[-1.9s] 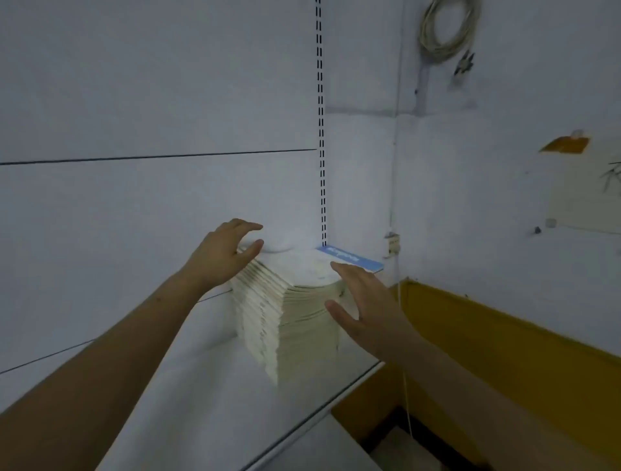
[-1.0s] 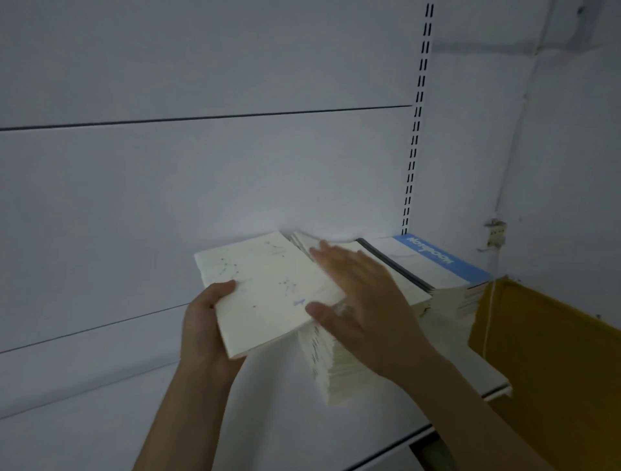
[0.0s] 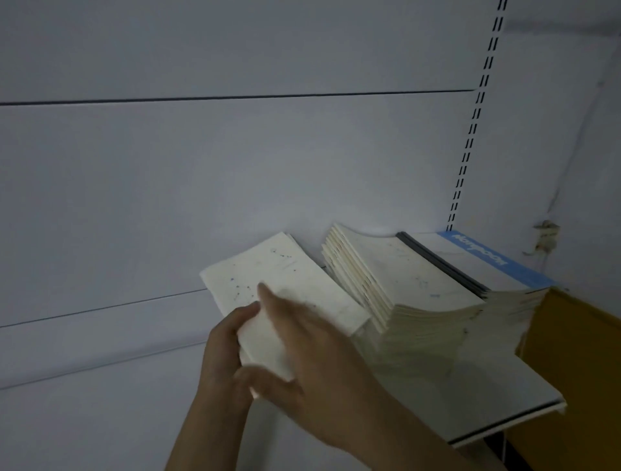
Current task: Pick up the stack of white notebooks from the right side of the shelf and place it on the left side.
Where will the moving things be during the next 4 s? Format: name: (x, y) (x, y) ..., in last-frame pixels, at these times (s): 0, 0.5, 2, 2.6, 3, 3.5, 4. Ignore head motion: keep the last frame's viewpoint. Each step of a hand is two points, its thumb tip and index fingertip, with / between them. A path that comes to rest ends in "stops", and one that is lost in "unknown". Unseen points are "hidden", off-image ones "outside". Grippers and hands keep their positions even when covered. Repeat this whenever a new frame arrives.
white notebook stack with blue constellation cover: (283, 296) (284, 322) outside hidden hidden hidden hidden
left hand: (263, 302)/(284, 299) (265, 307)/(279, 295) outside unknown
right hand: (236, 365)/(259, 277) (362, 278)/(363, 272) (1, 359)/(6, 357) outside outside outside outside

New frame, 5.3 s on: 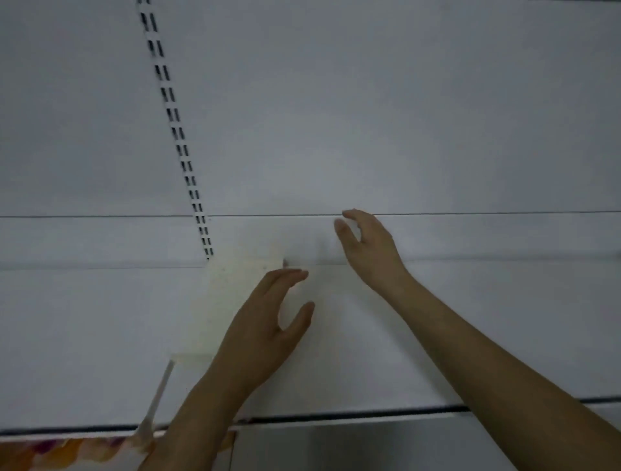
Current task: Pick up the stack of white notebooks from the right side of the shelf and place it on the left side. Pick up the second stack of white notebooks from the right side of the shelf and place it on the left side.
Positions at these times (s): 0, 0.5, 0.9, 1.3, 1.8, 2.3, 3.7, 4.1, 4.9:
left hand: (313, 302)/(310, 271) outside outside outside outside outside outside outside outside
right hand: (337, 218)/(343, 210) outside outside outside outside outside outside outside outside

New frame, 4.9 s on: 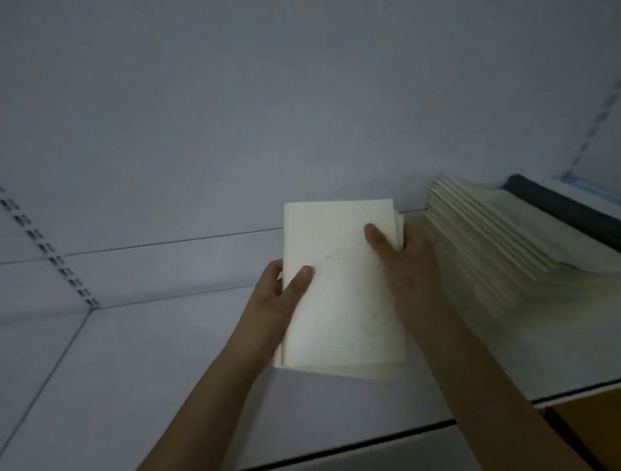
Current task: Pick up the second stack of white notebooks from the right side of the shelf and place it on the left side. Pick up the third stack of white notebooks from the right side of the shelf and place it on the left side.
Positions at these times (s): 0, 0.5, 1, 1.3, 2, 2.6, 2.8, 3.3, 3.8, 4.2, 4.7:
white notebook stack with faintly patterned cover: (342, 286) (36, 366) outside outside outside outside outside outside outside hidden hidden
left hand: (314, 269)/(306, 260) (46, 470)/outside outside outside outside outside outside outside outside unknown
right hand: (368, 224)/(371, 221) (111, 274)/(112, 268) outside outside outside outside outside outside outside unknown

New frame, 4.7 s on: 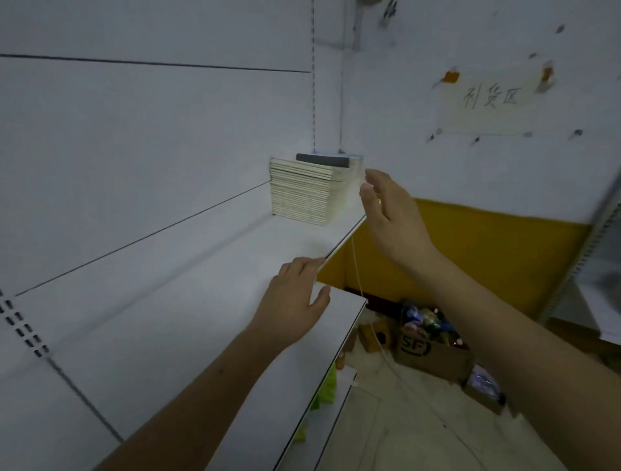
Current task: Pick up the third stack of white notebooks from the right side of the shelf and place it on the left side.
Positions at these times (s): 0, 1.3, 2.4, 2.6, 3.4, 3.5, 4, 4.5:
white notebook stack with green constellation cover: (306, 165) (292, 205) (283, 208) (283, 195) (277, 217) (267, 226) (129, 360) outside
left hand: (328, 284)/(323, 256) (286, 218)/(289, 218) (262, 208)/(280, 214) (267, 206)/(281, 213) (289, 253)/(258, 212) (285, 264)/(236, 229) (159, 438)/(53, 390) unknown
right hand: (364, 183)/(360, 170) (309, 171)/(315, 161) (310, 171)/(311, 168) (283, 211)/(277, 217) (264, 208)/(259, 215) (253, 216)/(248, 224) (127, 315)/(117, 317) outside

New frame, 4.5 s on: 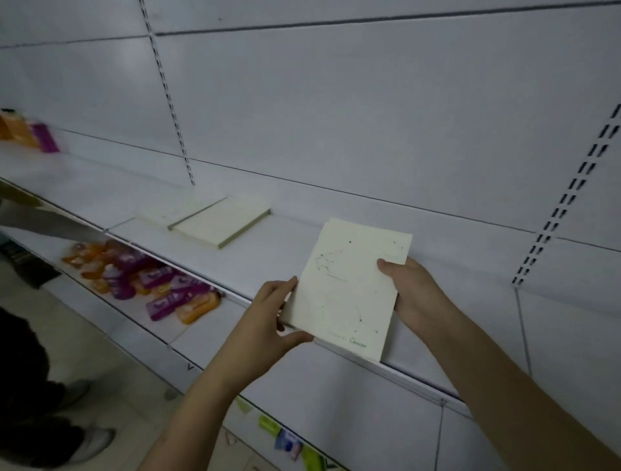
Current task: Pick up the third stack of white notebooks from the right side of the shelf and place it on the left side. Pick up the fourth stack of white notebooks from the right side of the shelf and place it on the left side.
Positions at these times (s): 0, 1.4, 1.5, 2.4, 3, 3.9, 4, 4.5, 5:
white notebook stack with green constellation cover: (347, 288) (273, 240) stops
left hand: (314, 333)/(298, 273) (242, 251)/(249, 233) (240, 248)/(248, 232) (241, 250)/(253, 225) outside outside outside outside outside
right hand: (378, 263)/(370, 255) (303, 225)/(302, 223) (301, 226)/(300, 222) (303, 246)/(309, 242) outside unknown

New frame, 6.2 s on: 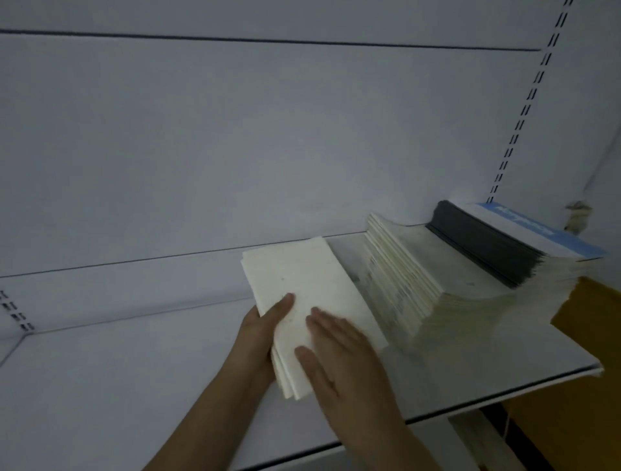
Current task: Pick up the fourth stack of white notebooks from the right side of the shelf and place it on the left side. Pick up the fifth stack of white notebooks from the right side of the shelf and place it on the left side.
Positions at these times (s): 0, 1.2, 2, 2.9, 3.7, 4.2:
white notebook stack with pink constellation cover: (309, 306) outside outside outside outside hidden
left hand: (292, 296)/(300, 295) outside outside outside outside outside
right hand: (300, 342)/(309, 310) outside outside outside outside unknown

